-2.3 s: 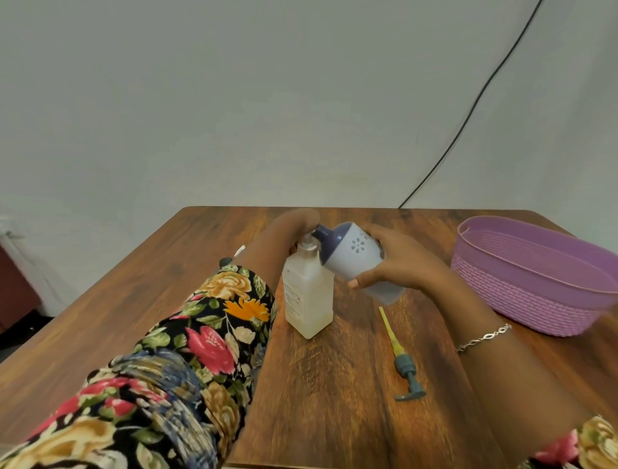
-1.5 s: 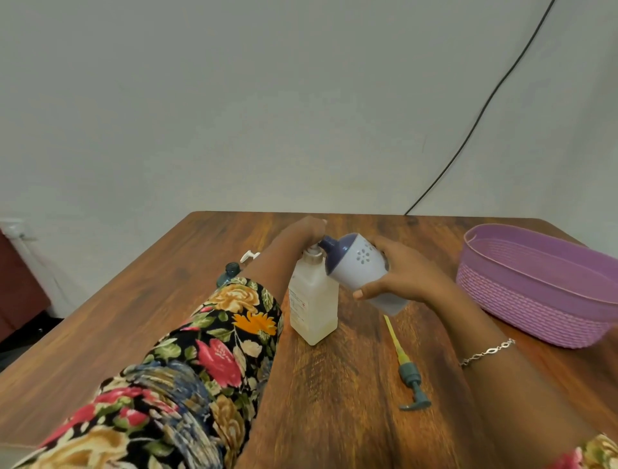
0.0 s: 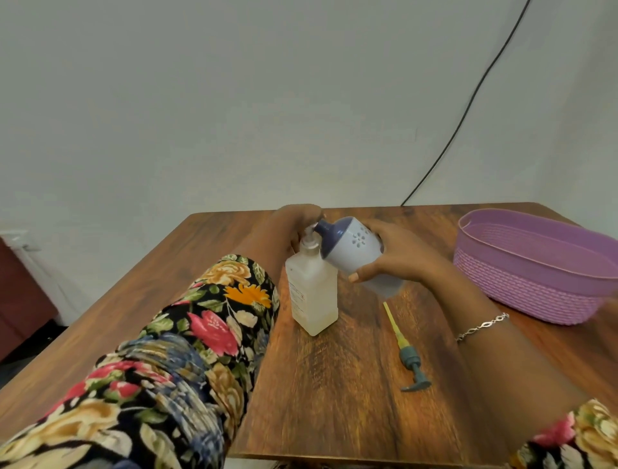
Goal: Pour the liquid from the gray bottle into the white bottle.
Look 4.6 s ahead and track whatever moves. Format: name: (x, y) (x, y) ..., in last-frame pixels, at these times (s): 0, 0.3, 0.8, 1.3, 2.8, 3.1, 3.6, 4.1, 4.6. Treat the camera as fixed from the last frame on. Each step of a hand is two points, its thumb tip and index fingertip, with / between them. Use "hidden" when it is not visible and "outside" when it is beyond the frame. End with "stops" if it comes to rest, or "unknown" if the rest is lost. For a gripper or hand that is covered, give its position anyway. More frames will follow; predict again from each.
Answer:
left hand: (328, 228)/(310, 239) (325, 243)/(310, 244) (322, 239)/(311, 242) (326, 230)/(318, 238) (327, 244)/(310, 245) (322, 221)/(317, 237) (316, 232)/(309, 244) (323, 240)/(313, 248) (318, 239)/(310, 245)
right hand: (348, 273)/(350, 226) (348, 280)/(351, 236) (349, 278)/(349, 234) (349, 274)/(351, 226) (348, 281)/(351, 233) (350, 277)/(353, 228) (351, 278)/(353, 228) (349, 284)/(353, 240) (349, 283)/(350, 238)

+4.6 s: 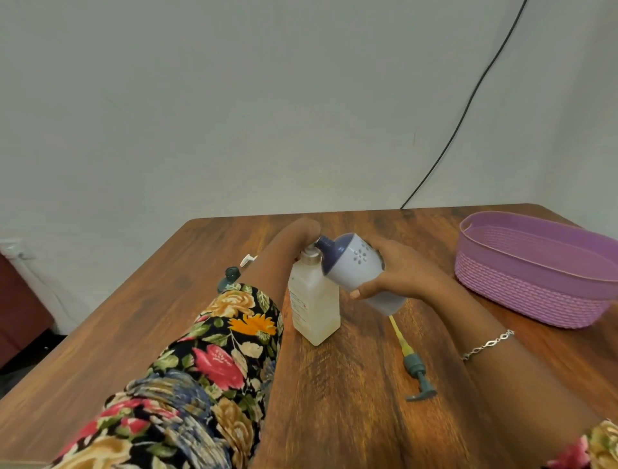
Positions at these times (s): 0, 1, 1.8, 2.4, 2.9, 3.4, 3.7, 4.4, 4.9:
left hand: (316, 245)/(309, 252) (329, 228)/(318, 237) unknown

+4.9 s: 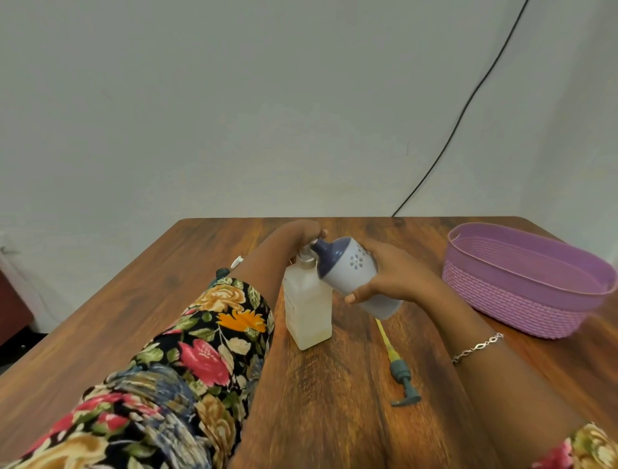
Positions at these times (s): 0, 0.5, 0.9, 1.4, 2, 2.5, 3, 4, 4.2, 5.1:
left hand: (325, 244)/(319, 251) (328, 256)/(315, 256) (325, 248)/(317, 251) (324, 225)/(307, 241) (328, 225)/(309, 241) (328, 225)/(306, 245) (329, 241)/(315, 249) (319, 257)/(309, 257) (323, 245)/(313, 251) (324, 246)/(314, 258)
right hand: (344, 295)/(346, 244) (346, 295)/(347, 244) (348, 294)/(348, 244) (347, 292)/(349, 240) (346, 293)/(347, 242) (344, 290)/(345, 244) (343, 290)/(344, 243) (338, 297)/(344, 259) (337, 295)/(345, 259) (339, 293)/(344, 253)

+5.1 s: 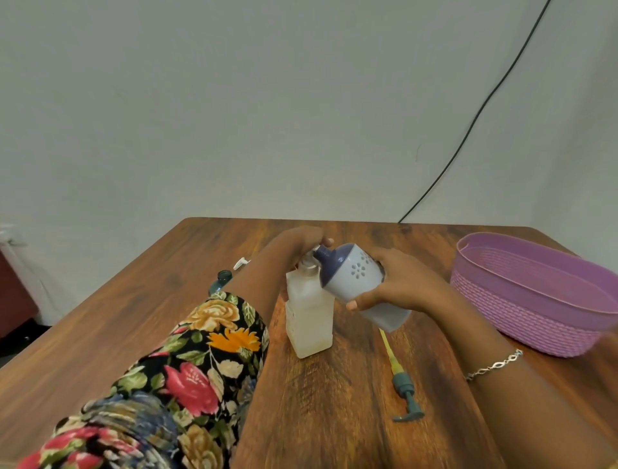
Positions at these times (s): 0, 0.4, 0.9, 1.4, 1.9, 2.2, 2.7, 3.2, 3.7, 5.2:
left hand: (330, 252)/(320, 263) (337, 239)/(317, 262) (328, 246)/(320, 253) (332, 254)/(322, 259) (332, 259)/(322, 264) (343, 243)/(334, 258) (335, 244)/(337, 254) (333, 249)/(330, 257) (332, 252)/(323, 258) (333, 233)/(323, 253)

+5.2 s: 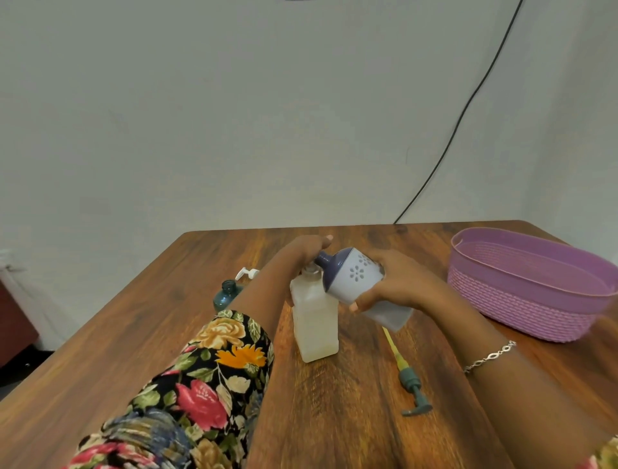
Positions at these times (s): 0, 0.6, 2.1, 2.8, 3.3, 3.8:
left hand: (331, 237)/(322, 257) (329, 243)/(319, 261) (339, 240)/(327, 265) (346, 239)/(326, 262) (338, 254)/(337, 262) (331, 262)/(327, 262)

